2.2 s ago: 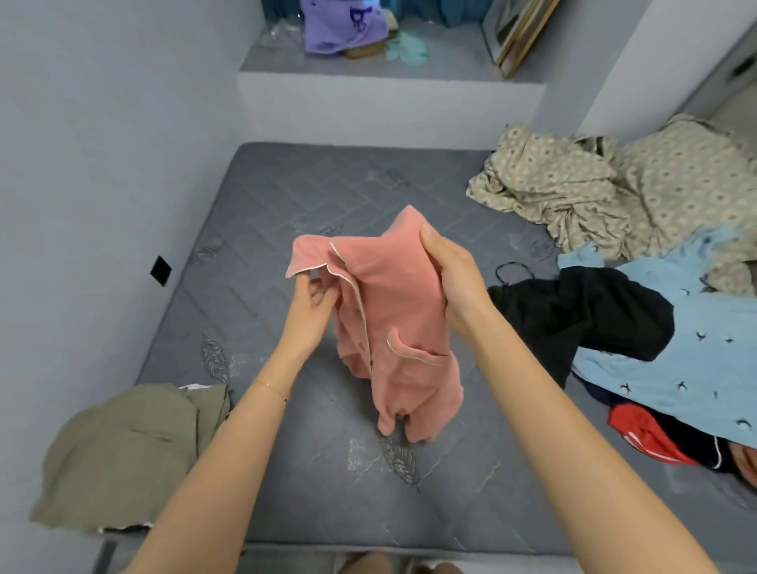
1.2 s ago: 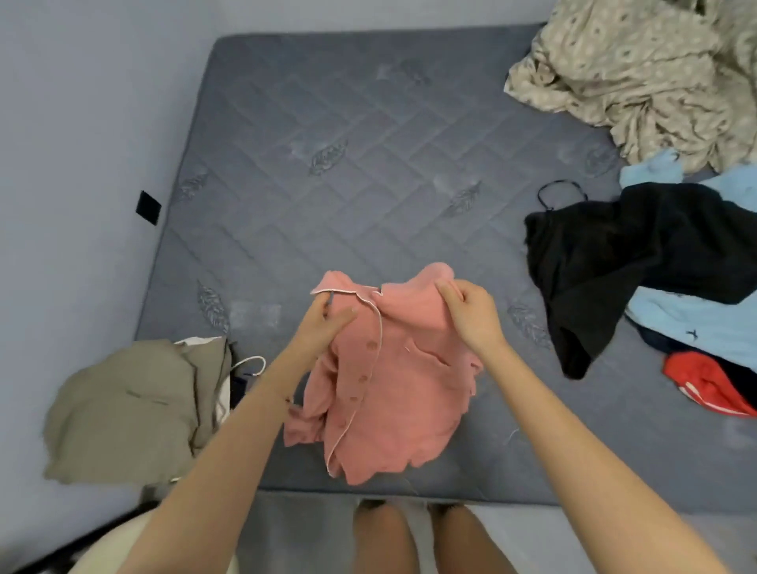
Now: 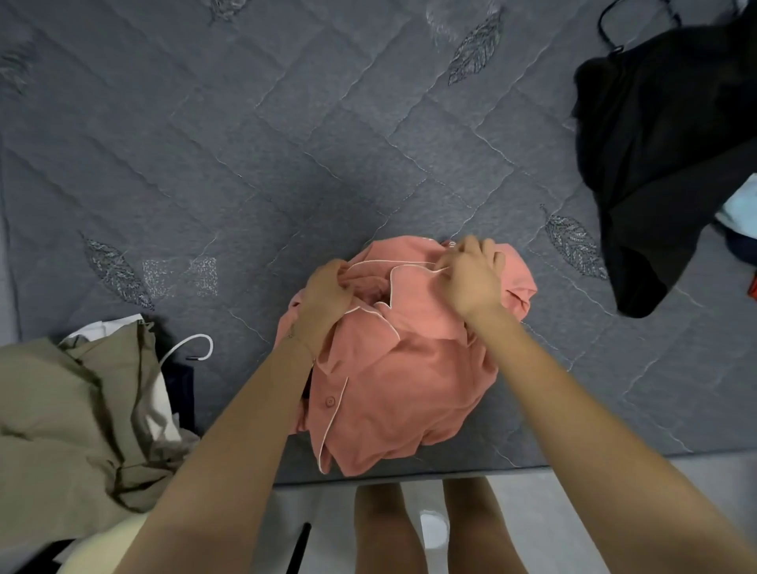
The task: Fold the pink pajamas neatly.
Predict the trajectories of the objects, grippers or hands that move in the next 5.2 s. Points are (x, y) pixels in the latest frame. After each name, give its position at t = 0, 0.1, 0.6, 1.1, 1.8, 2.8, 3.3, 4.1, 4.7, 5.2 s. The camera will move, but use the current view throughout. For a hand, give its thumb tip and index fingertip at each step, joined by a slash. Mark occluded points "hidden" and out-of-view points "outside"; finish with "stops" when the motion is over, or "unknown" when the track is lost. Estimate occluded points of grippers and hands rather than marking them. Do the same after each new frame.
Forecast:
pink pajama shirt: (400, 361) (402, 360) (404, 363) (404, 370) (402, 370) (396, 368) (395, 363) (405, 379) (393, 468) outside
left hand: (343, 281)/(346, 268) (341, 285)/(344, 274) (353, 289)/(353, 295) (324, 269)/(354, 279) (304, 267)/(345, 276) (316, 276)/(322, 267) (367, 316)/(346, 274) (326, 273)/(325, 279) (291, 346)/(242, 298) outside
right hand: (447, 270)/(434, 266) (454, 268)/(437, 262) (434, 302)/(464, 285) (457, 277)/(465, 285) (448, 271)/(436, 273) (445, 270)/(440, 270) (418, 304)/(442, 258) (441, 264)/(463, 273) (472, 339)/(542, 248) unknown

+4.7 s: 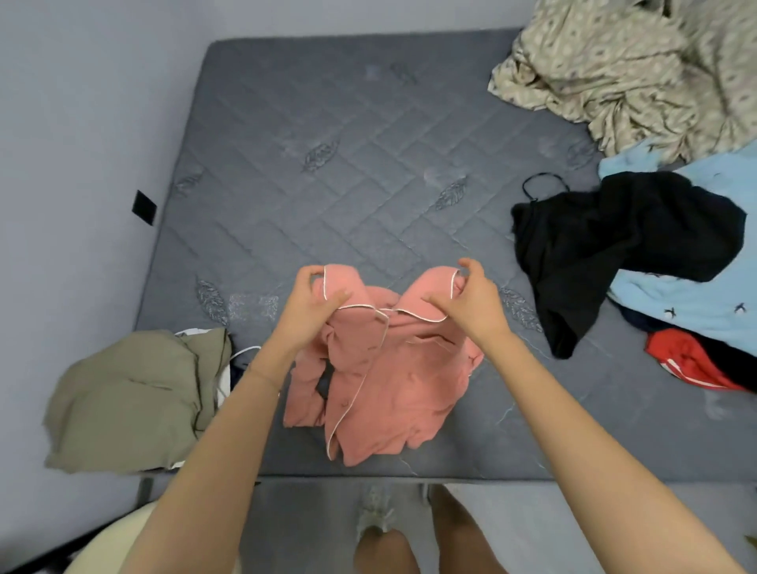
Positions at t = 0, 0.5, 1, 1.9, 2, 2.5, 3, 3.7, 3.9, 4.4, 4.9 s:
pink pajama shirt: (384, 365) (367, 381) (427, 409) (389, 382) (385, 374) (386, 366) (387, 366) (380, 372) (380, 370) (392, 351) (403, 348)
left hand: (346, 292)/(328, 271) (307, 325)/(289, 324) (336, 364)/(297, 362) (336, 257)/(325, 247) (337, 260)/(327, 251) (360, 244)/(354, 236) (381, 264)/(371, 237) (436, 272)/(435, 272) (438, 277)/(435, 274) (462, 246)/(464, 249) (512, 268)/(513, 261)
right hand: (423, 296)/(456, 265) (424, 320)/(447, 330) (627, 373)/(690, 391) (432, 265)/(453, 262) (416, 267)/(433, 265) (409, 246)/(416, 240) (415, 265)/(435, 254) (451, 304)/(452, 307) (458, 304)/(457, 309) (516, 280)/(519, 277) (540, 277)/(540, 278)

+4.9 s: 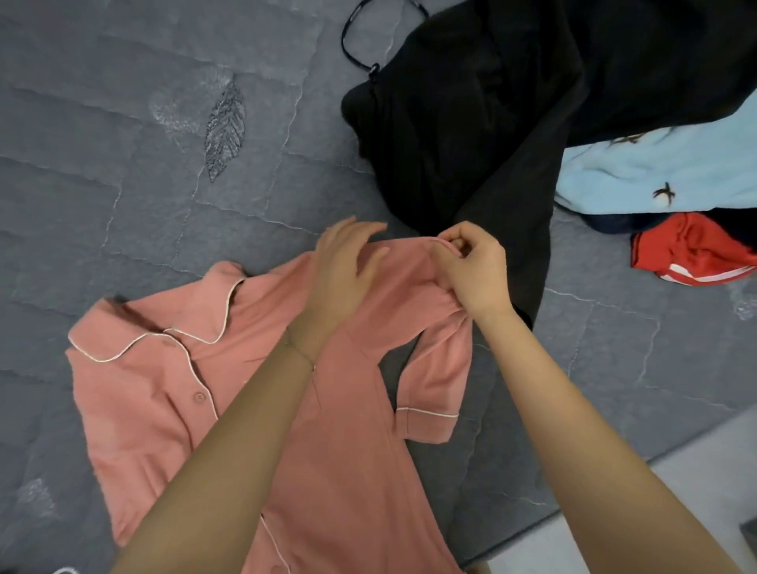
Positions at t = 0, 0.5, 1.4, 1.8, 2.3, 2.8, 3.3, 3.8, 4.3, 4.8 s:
pink pajama shirt: (296, 414) (303, 410) (317, 394) (325, 382) (278, 387) (290, 433) (290, 433) (317, 417) (302, 427) (315, 424)
left hand: (381, 249)/(379, 228) (426, 225)/(433, 228) (526, 219)/(528, 227) (509, 202)/(514, 212) (470, 250)/(468, 200) (280, 349)/(231, 299) (108, 470)/(50, 436) (80, 475)/(74, 451) (47, 494)/(47, 511) (60, 504)/(77, 508)
right hand: (435, 243)/(435, 248) (441, 288)/(458, 301) (552, 273)/(577, 279) (652, 260)/(659, 261) (560, 259)/(586, 212) (330, 339)/(354, 270) (147, 457)/(150, 389) (100, 469)/(87, 411) (41, 477)/(30, 432) (111, 485)/(110, 456)

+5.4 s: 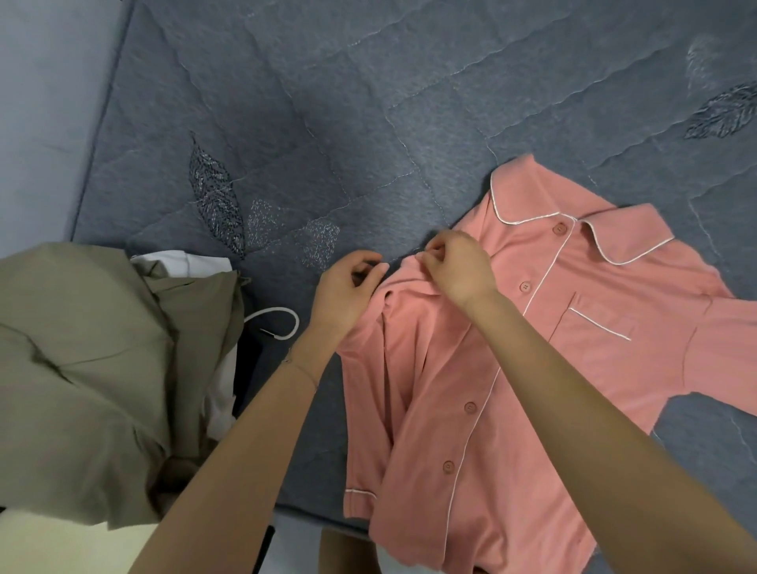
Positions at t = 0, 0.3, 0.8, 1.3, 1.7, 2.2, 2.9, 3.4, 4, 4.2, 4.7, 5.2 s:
pink pajama shirt: (503, 373) (506, 371) (513, 371) (509, 371) (505, 364) (498, 352) (489, 335) (484, 340) (513, 370) (540, 372) (521, 379) (515, 372)
left hand: (381, 265)/(380, 258) (401, 239)/(409, 226) (402, 224)/(394, 241) (352, 214)/(335, 214) (316, 191)/(326, 206) (277, 207)/(250, 202) (186, 230)/(154, 210) (119, 145)/(112, 157) (338, 142)/(357, 154) (420, 154)/(436, 151) (558, 322)/(563, 274) (582, 342)/(583, 297)
right hand: (425, 254)/(427, 251) (413, 229)/(411, 226) (401, 209)/(436, 226) (377, 178)/(377, 171) (349, 177)/(369, 194) (287, 165)/(301, 177) (205, 147)/(219, 158) (201, 152)/(218, 143) (310, 240)/(362, 151) (453, 240)/(454, 235) (673, 309)/(687, 329) (689, 369)/(708, 334)

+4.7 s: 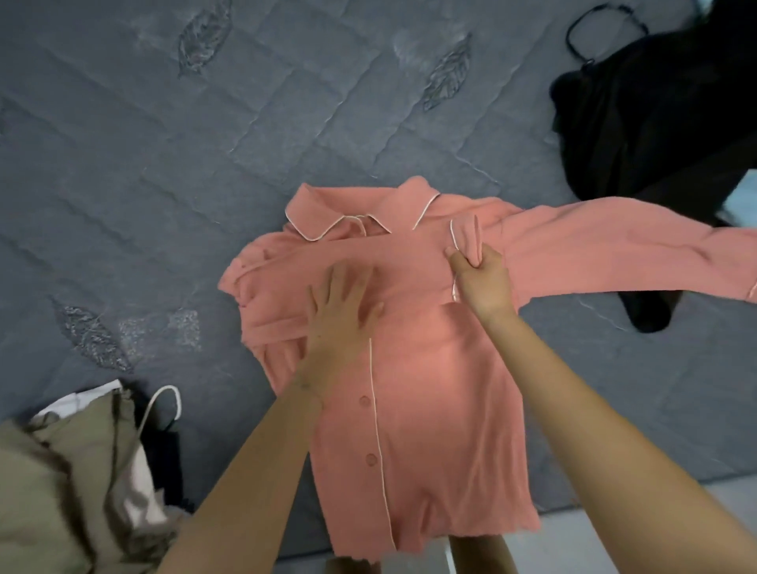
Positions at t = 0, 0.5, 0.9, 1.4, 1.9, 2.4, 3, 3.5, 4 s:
pink pajama shirt: (402, 355) (403, 351) (398, 336) (398, 336) (427, 315) (456, 325) (416, 351) (400, 357) (389, 364)
left hand: (378, 302)/(365, 263) (422, 304)/(407, 269) (539, 281)/(540, 226) (646, 265)/(655, 207) (663, 260)/(667, 215) (657, 245)/(652, 226) (407, 252)/(413, 254) (269, 281)/(263, 268) (357, 342)/(339, 304)
right hand: (450, 250)/(455, 264) (507, 285)/(513, 249) (583, 283)/(619, 238) (722, 279)/outside outside (727, 234)/(723, 247) (480, 260)/(466, 233) (405, 286)/(418, 246) (393, 337)/(407, 285)

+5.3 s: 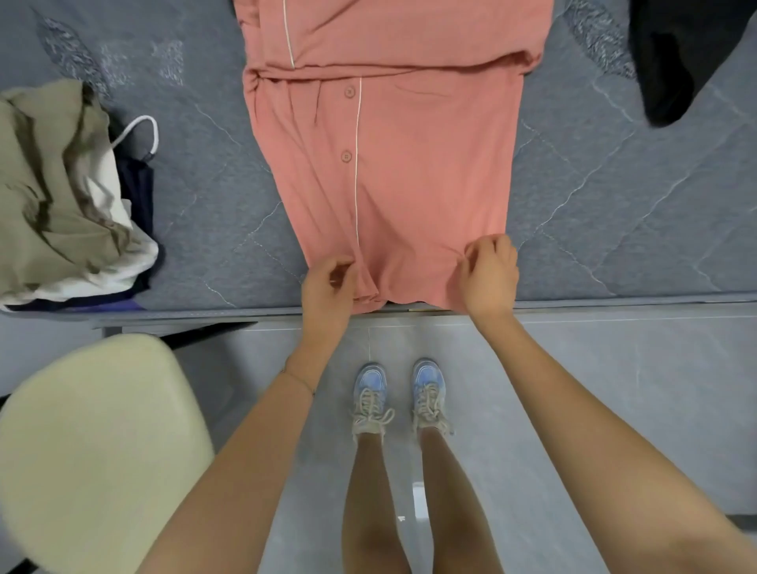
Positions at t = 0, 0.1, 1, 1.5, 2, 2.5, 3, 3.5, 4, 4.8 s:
pink pajama shirt: (396, 118) (394, 119) (388, 121) (380, 125) (376, 124) (381, 116) (386, 81) (369, 4) outside outside
left hand: (352, 266)/(358, 264) (361, 265)/(371, 258) (315, 274)/(317, 281) (282, 275)/(274, 272) (250, 287)/(251, 282) (277, 281)/(274, 289) (303, 172)/(288, 165) outside outside outside
right hand: (471, 262)/(470, 258) (470, 266)/(473, 263) (469, 269)/(473, 274) (463, 262)/(473, 271) (486, 270)/(487, 278) (451, 275)/(479, 276) (464, 194)/(468, 191) (476, 0)/outside outside outside

